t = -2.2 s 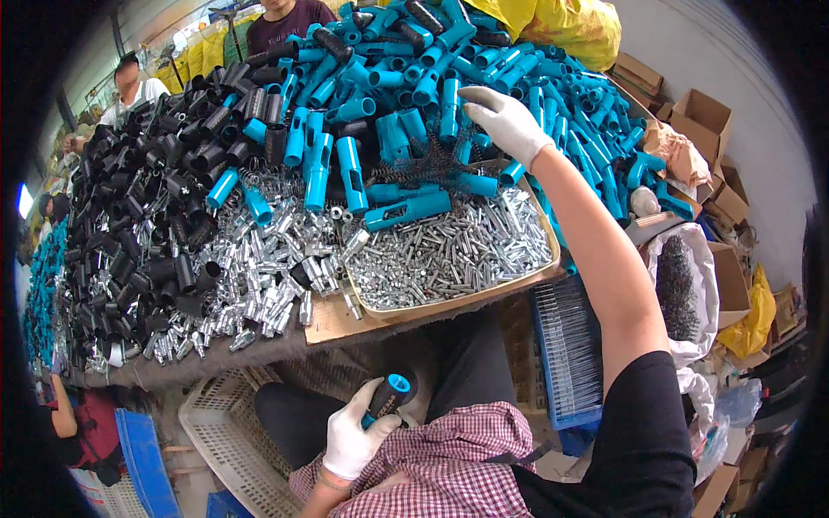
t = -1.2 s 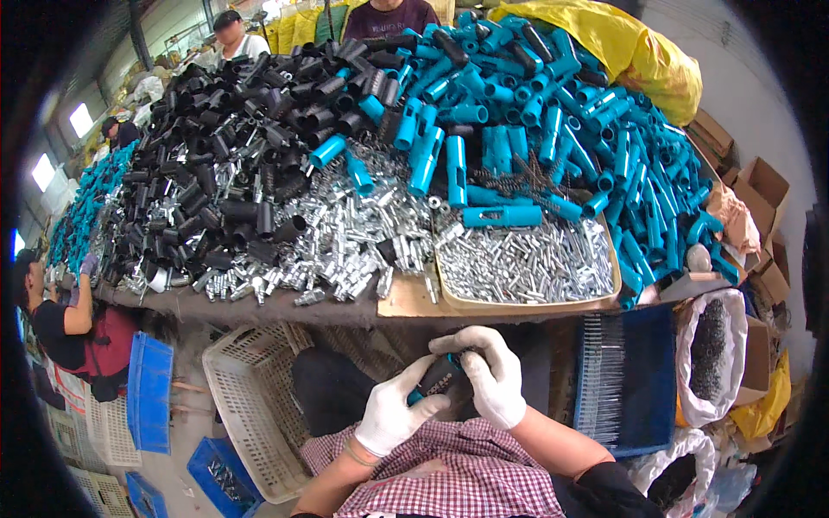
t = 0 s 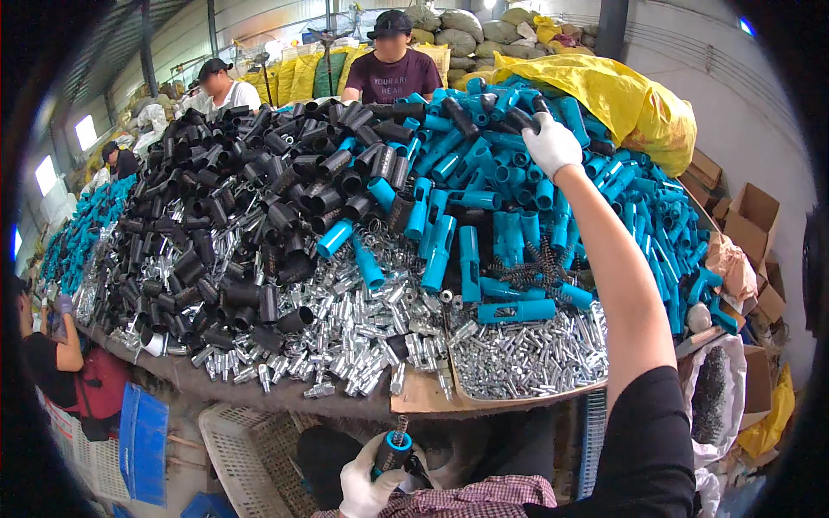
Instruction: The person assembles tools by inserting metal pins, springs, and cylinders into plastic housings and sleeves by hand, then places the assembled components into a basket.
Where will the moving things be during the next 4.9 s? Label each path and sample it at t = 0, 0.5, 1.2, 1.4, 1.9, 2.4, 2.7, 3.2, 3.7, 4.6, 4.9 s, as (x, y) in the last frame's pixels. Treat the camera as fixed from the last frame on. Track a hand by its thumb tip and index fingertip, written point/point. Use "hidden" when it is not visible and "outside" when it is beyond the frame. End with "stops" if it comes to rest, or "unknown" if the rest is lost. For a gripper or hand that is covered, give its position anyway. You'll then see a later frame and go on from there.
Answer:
teal barrel with black sleeve: (391, 456) (415, 471) (418, 513) outside (425, 497) (400, 476) (396, 480) (379, 475) (412, 505) (447, 465) (436, 471)
dark coil spring: (400, 427) (438, 441) hidden hidden hidden hidden hidden hidden hidden hidden hidden
teal and black pistol-grip handle: (525, 120) (528, 410) (483, 508) (505, 469) (493, 492) (453, 464) (430, 477) (422, 473) (477, 508) stops
left hand: (406, 462)/(383, 437) (436, 495)/(405, 448) outside/(419, 496) outside outside/(414, 485) (398, 499)/(388, 484) (404, 498)/(393, 484) (395, 492)/(390, 477) (409, 506)/(408, 492) (327, 396)/(314, 376) (338, 388)/(327, 372)
right hand: (531, 133)/(541, 126) (543, 424)/(519, 376) (487, 513)/(455, 498) outside (478, 500)/(450, 485) (508, 475)/(475, 426) (481, 504)/(461, 481) (479, 506)/(454, 481) (494, 488)/(469, 475) (440, 489)/(434, 468) (431, 486)/(416, 456)

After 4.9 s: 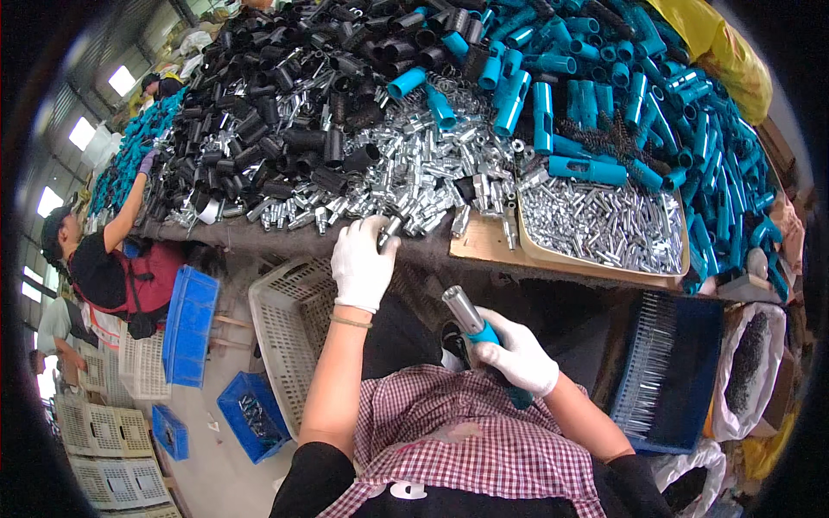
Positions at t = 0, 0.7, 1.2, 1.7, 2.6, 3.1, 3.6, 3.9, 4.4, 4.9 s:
teal barrel with black sleeve: (482, 337) (487, 339) (492, 363) (495, 378) (500, 377) (500, 375) (500, 374) (497, 385) (505, 372) (502, 375)
teal and black pistol-grip handle: (518, 395) (570, 350) (587, 362) (565, 363) (571, 361) (574, 358) (588, 359) stops
silver metal nozzle fitting: (387, 233) (430, 314) (430, 342) (453, 372) (444, 369) (442, 372) (436, 364) (438, 363) (441, 361) (446, 373)
left hand: (391, 242)/(382, 225) (409, 299)/(408, 301) (440, 352)/(430, 329) (433, 387)/(444, 379) (446, 382)/(447, 357) (446, 388)/(449, 354) (441, 382)/(437, 345) (440, 398)/(458, 367) (443, 381)/(447, 353) (443, 384)/(446, 357)
right hand: (474, 351)/(463, 320) (473, 354)/(472, 308) (476, 375)/(477, 335) (484, 390)/(472, 367) (486, 392)/(475, 365) (484, 394)/(475, 367) (478, 389)/(480, 359) (493, 397)/(477, 382) (485, 390)/(479, 364) (483, 392)/(479, 363)

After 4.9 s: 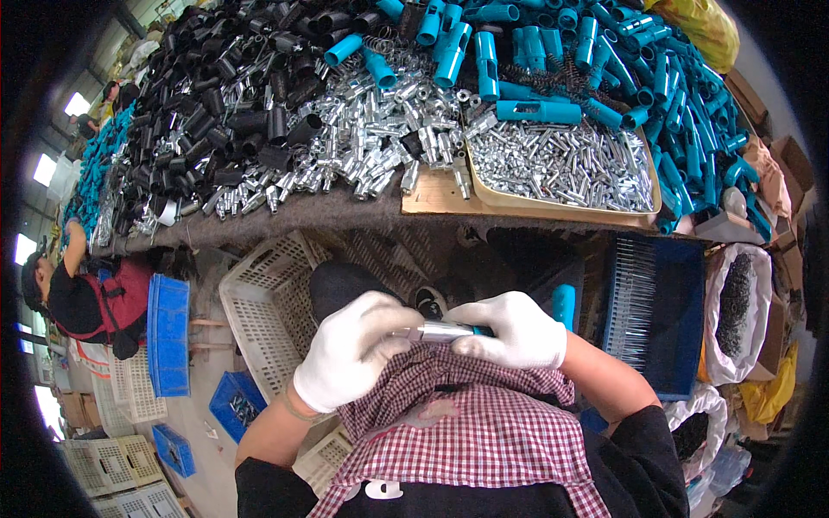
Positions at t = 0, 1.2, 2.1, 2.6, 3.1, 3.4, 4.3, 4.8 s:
teal barrel with black sleeve: (474, 332) (454, 323) (455, 326) (455, 321) (481, 308) (471, 310) (477, 286) (460, 308)
teal and black pistol-grip handle: (563, 308) (504, 282) (481, 286) (486, 285) (498, 351) (498, 355) (544, 300) (560, 304)
silver metal nozzle fitting: (407, 333) (399, 311) (412, 316) (408, 317) (299, 208) (294, 197) hidden hidden
silver metal nozzle fitting: (409, 177) (409, 177) (409, 177) (409, 177) (409, 177) (409, 177) (391, 193) (390, 291)
left hand: (410, 348)/(410, 318) (377, 314)/(397, 290) (408, 331)/(404, 298) (419, 329)/(402, 294) (314, 206)/(299, 201) (311, 198)/(287, 190) (384, 204)/(386, 183) (399, 301)/(386, 280)
right hand: (455, 352)/(449, 322) (455, 352)/(442, 313) (453, 354)/(442, 308) (452, 350)/(443, 308) (483, 325)/(463, 301) (479, 323)/(453, 309) (470, 303)/(468, 266) (451, 330)/(450, 287)

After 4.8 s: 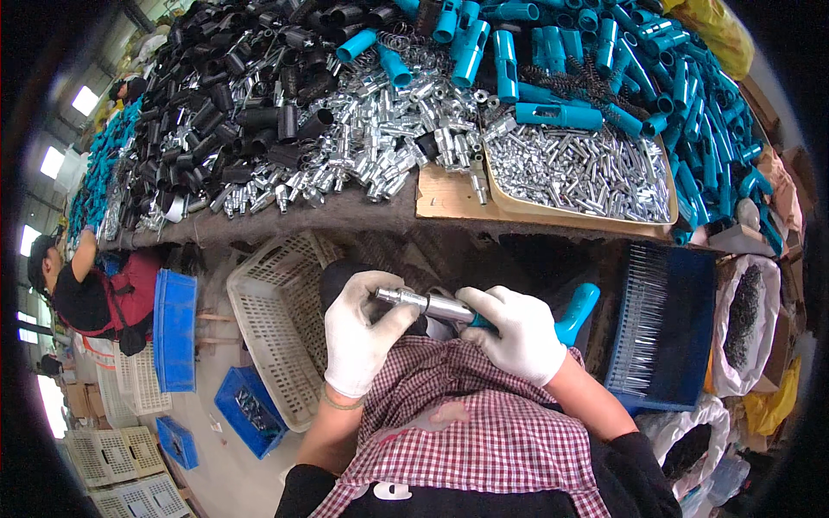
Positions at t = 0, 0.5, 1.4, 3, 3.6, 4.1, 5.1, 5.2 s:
teal barrel with black sleeve: (474, 316) (502, 354) (496, 349) (493, 213) (457, 231) hidden hidden (451, 272)
teal and black pistol-grip handle: (575, 316) (577, 318) (581, 321) (446, 328) (446, 322) hidden hidden (477, 304)
silver metal nozzle fitting: (403, 298) (430, 348) (419, 334) hidden hidden hidden hidden hidden
left hand: (413, 309)/(399, 286) (448, 379)/(438, 321) (416, 345)/(421, 323) (439, 350)/(439, 303) (455, 331)/(445, 306) (463, 316)/(449, 298) (471, 310)/(462, 298) (468, 321)/(461, 298)
right hand: (464, 338)/(464, 295) (483, 362)/(469, 338) (470, 355)/(470, 322) (479, 270)/(474, 271) (455, 302)/(453, 299) (447, 271)/(447, 265) (460, 273)/(460, 272) (478, 267)/(470, 268)

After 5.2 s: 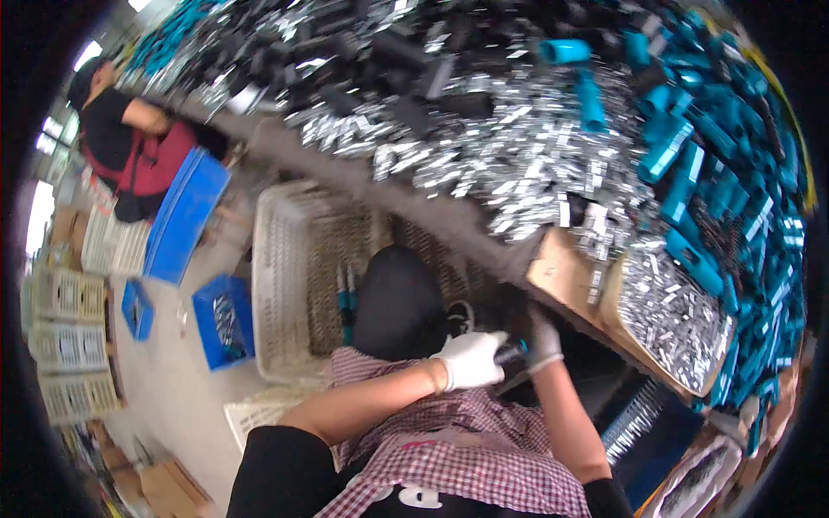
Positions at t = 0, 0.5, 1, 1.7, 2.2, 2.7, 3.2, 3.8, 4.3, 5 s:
teal barrel with black sleeve: (516, 350) (269, 294) (310, 316) (326, 330) stops
teal and black pistol-grip handle: (499, 357) (264, 329) (319, 341) hidden hidden hidden hidden hidden hidden hidden
silver metal nozzle fitting: hidden (385, 239) (323, 284) hidden hidden hidden hidden hidden hidden hidden
left hand: (484, 371)/(485, 343) (280, 363)/(283, 348) (311, 347)/(309, 347) (332, 307)/(332, 295) (516, 293)/(531, 272) (382, 30)/(385, 25) (417, 29)/(415, 15) outside/(383, 8) (403, 48)/(392, 33) (418, 69)/(411, 56)
right hand: (507, 310)/(497, 305) (529, 288)/(512, 284) (512, 355)/(510, 352) (481, 353)/(480, 336) (544, 347)/(534, 328) (530, 332)/(516, 315) (478, 332)/(463, 316) (458, 319)/(435, 311) (432, 324)/(410, 318) (423, 302)/(400, 299)

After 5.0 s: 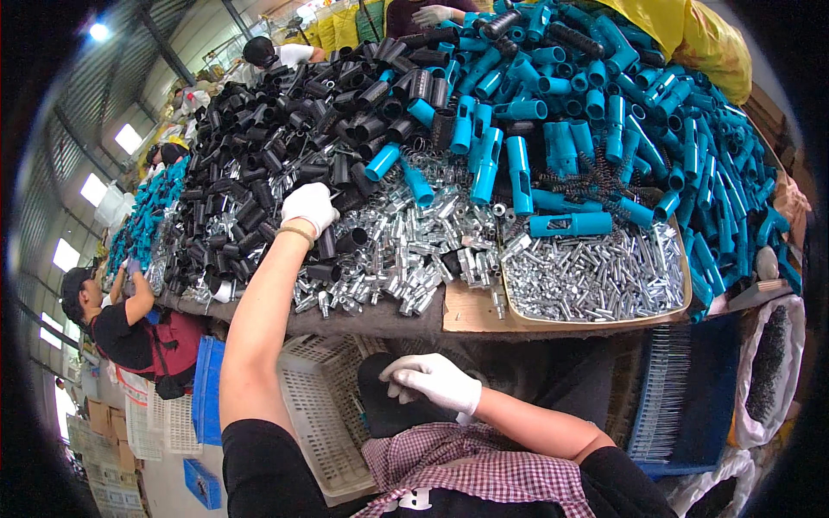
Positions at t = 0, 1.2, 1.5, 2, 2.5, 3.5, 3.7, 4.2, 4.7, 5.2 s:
slotted steel cylinder: hidden (279, 167) (388, 343) (463, 400) (463, 405) (364, 358) (406, 432) (443, 410) (478, 433) (492, 412)
small steel pin: hidden hidden hidden hidden hidden (368, 296) (470, 392) (492, 419) hidden hidden
left hand: (331, 213)/(323, 205) (283, 169)/(278, 179) (382, 351)/(375, 330) (443, 387)/(457, 378) (470, 420)/(469, 393) (383, 309)/(369, 288) (434, 421)/(439, 393) (404, 392)/(410, 367) (485, 450)/(495, 421) (485, 426)/(481, 408)
right hand: (394, 373)/(383, 378) (325, 329)/(314, 318) (404, 342)/(378, 331) (477, 428)/(489, 404) (482, 411)/(475, 424) (478, 396)/(466, 394) (480, 398)/(467, 353) (505, 420)/(494, 408) (505, 426)/(490, 422) (665, 383)/(664, 376)

